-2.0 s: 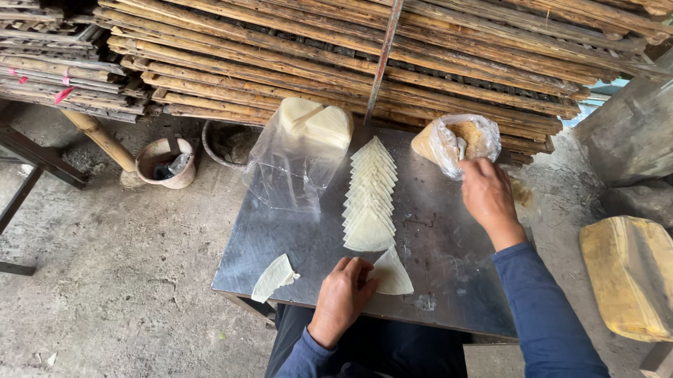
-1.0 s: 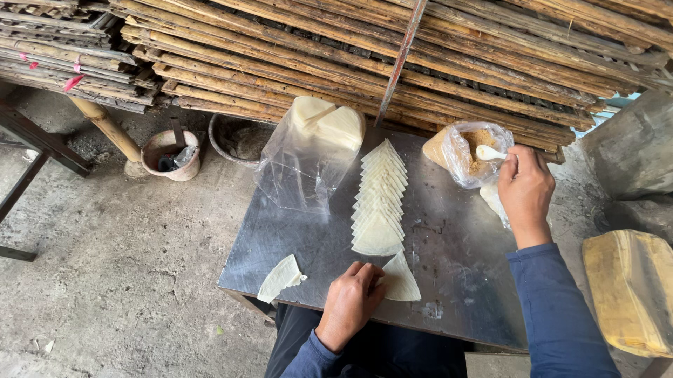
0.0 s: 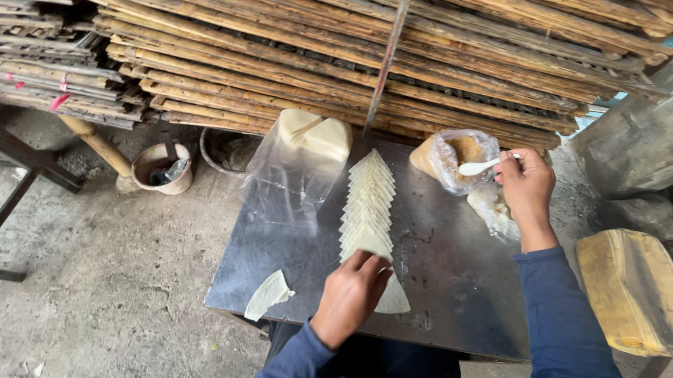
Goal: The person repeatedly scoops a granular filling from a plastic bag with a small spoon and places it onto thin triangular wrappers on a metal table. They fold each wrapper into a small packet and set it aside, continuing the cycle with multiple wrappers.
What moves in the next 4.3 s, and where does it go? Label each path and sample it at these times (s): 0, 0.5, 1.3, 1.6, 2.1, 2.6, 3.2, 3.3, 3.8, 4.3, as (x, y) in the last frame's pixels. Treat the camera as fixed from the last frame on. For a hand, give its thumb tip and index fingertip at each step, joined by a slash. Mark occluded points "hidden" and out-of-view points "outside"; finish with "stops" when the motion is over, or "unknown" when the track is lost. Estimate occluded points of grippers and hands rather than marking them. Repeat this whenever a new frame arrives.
small white plastic spoon: (482, 166) (513, 176) (511, 168) (490, 168) (479, 170) (489, 170) (415, 280) (408, 289) (400, 300) (445, 250)
left hand: (388, 276)/(386, 266) (446, 180)/(460, 172) (441, 197)/(446, 191) (438, 211)/(442, 207) (443, 223)/(435, 208) (356, 308)/(351, 287) (360, 300)/(352, 290) (360, 301)/(353, 290) stops
right hand: (504, 154)/(504, 155) (535, 170)/(533, 170) (530, 169)/(527, 166) (495, 179)/(497, 172) (473, 189)/(477, 177) (501, 181)/(502, 178) (442, 287)/(438, 280) (434, 296)/(430, 290) (432, 315)/(427, 307) (466, 276)/(468, 269)

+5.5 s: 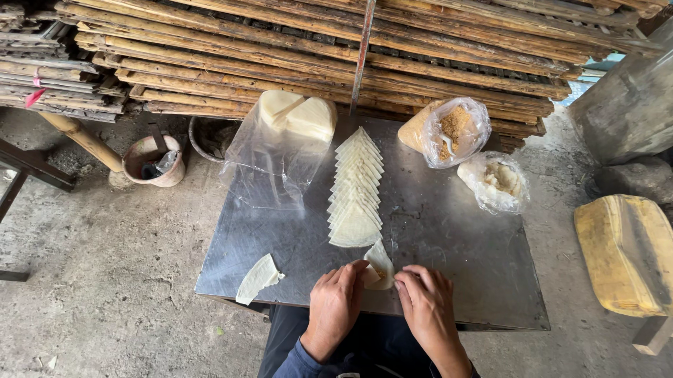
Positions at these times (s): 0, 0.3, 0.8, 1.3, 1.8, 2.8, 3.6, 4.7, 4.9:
thin triangular wrapper: (377, 268) (380, 267) (378, 261) (376, 260) (376, 258) stops
left hand: (363, 276)/(363, 264) (369, 283)/(369, 276) (371, 283)/(371, 274) (375, 293)/(373, 276) (371, 274)/(370, 265) (370, 275)/(370, 261) (367, 259)/(367, 252) stops
right hand: (397, 284)/(399, 276) (399, 283)/(398, 273) (387, 281)/(386, 270) (385, 293)/(382, 278) (386, 276)/(382, 264) (380, 272)/(381, 265) (379, 266)/(380, 252) (381, 260)/(382, 251) (382, 264)/(381, 257)

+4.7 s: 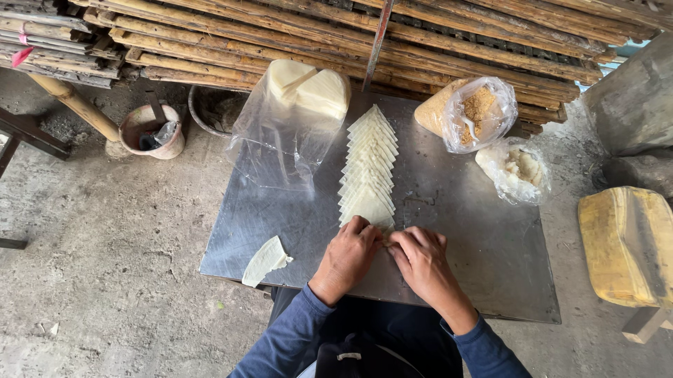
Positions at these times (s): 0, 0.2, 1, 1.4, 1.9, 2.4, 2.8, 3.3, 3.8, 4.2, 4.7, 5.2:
small white plastic spoon: (470, 126) (470, 126) (470, 126) (470, 126) (470, 126) (470, 126) (470, 126) (470, 126) (470, 126) (470, 126) (467, 124) (482, 112)
thin triangular wrapper: (385, 242) (386, 245) (382, 240) (387, 240) (378, 359) hidden hidden hidden hidden hidden hidden hidden
thin triangular wrapper: (368, 209) (368, 209) (368, 209) (368, 209) (368, 209) (371, 216) (381, 213) (395, 197) (399, 236) (393, 247) (392, 257) (390, 257)
left hand: (377, 243)/(377, 235) (378, 248)/(378, 241) (355, 242)/(357, 228) (345, 237)/(344, 223) (345, 231)/(338, 227) (350, 224)/(345, 223) (370, 208)/(364, 198) (364, 206)/(358, 202) (373, 236)/(374, 235) (375, 246)/(368, 241) (373, 253)/(366, 249) (374, 258)/(368, 251)
right hand: (390, 250)/(391, 241) (391, 254)/(391, 247) (372, 253)/(395, 211) (392, 249)/(397, 237) (387, 365)/(388, 350) (370, 322)/(368, 301) (390, 269)/(399, 251) (413, 191)/(410, 188) (388, 258)/(386, 246) (376, 271)/(378, 258) (471, 141)/(473, 128) (491, 120)/(494, 116)

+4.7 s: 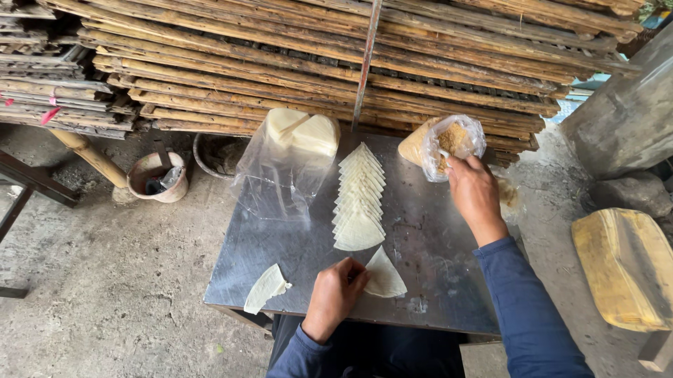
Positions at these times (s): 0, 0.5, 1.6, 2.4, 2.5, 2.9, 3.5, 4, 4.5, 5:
small white plastic spoon: (445, 155) (458, 145) (417, 246) (397, 282) (396, 282) (418, 259) (443, 150) stops
left hand: (367, 274)/(361, 271) (369, 279)/(362, 273) (361, 280)/(357, 273) (359, 278)/(354, 272) (359, 278)/(355, 272) (358, 276)/(355, 271) (360, 276)/(358, 270) (366, 283)/(365, 274) (372, 284)/(372, 269) (377, 285)/(375, 269)
right hand: (449, 170)/(450, 158) (466, 151)/(468, 147) (450, 255)/(447, 249) (428, 297)/(426, 289) (426, 297)/(424, 289) (449, 276)/(452, 269) (463, 171)/(456, 151) (410, 297)/(411, 286) (410, 289)/(406, 277) (394, 290)/(394, 277)

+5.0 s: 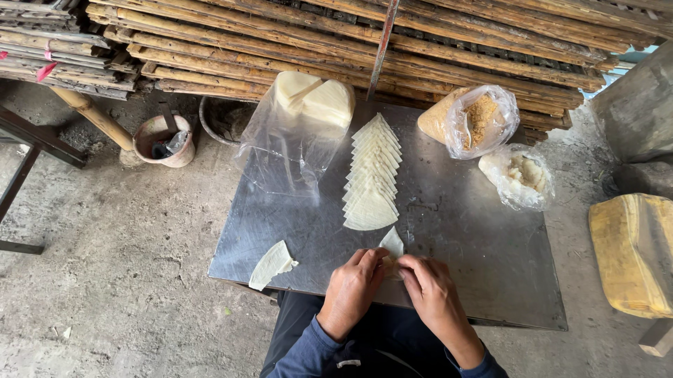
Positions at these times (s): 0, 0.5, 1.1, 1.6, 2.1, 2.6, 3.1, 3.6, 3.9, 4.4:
thin triangular wrapper: (391, 250) (391, 249) (392, 247) (392, 247) (394, 241) (393, 239) (393, 236) stops
left hand: (385, 268)/(384, 251) (384, 272)/(389, 260) (385, 275)/(387, 260) (389, 258)/(389, 248) (390, 248)/(386, 243) (389, 252)/(387, 245) (388, 244)/(384, 238) (389, 243)/(382, 236) (386, 236)/(382, 230) (387, 237)/(383, 231)
right hand: (402, 272)/(403, 260) (401, 282)/(399, 268) (402, 276)/(399, 263) (402, 256)/(402, 251) (399, 263)/(397, 251) (398, 260)/(400, 248) (396, 254)/(396, 240) (397, 247)/(397, 238) stops

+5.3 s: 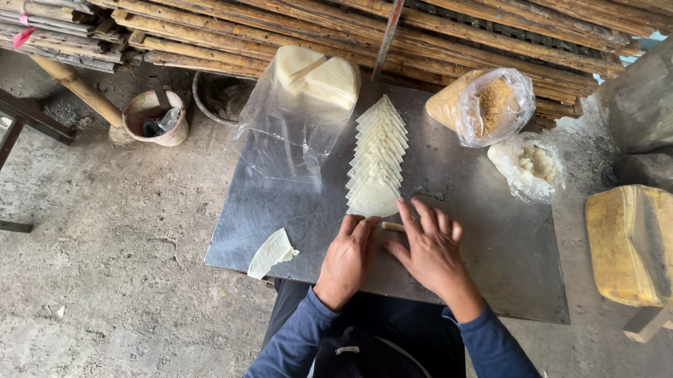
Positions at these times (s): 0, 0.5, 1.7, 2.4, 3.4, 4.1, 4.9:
small white plastic spoon: (480, 113) (480, 113) (480, 113) (480, 113) (480, 113) (477, 117) (497, 115)
thin triangular wrapper: (374, 198) (374, 198) (376, 201) (397, 184) (397, 244) (402, 248) (401, 250)
left hand: (376, 232)/(378, 216) (374, 231)/(377, 219) (358, 211)/(353, 197) (366, 211)/(363, 203) (380, 247)/(376, 239) (381, 249)/(375, 241) (377, 252)/(374, 239)
right hand: (388, 244)/(404, 201) (401, 234)/(403, 227) (382, 305)/(377, 286) (410, 181)/(408, 183) (409, 252)/(416, 238) (479, 137)/(493, 135) (516, 122)/(521, 123)

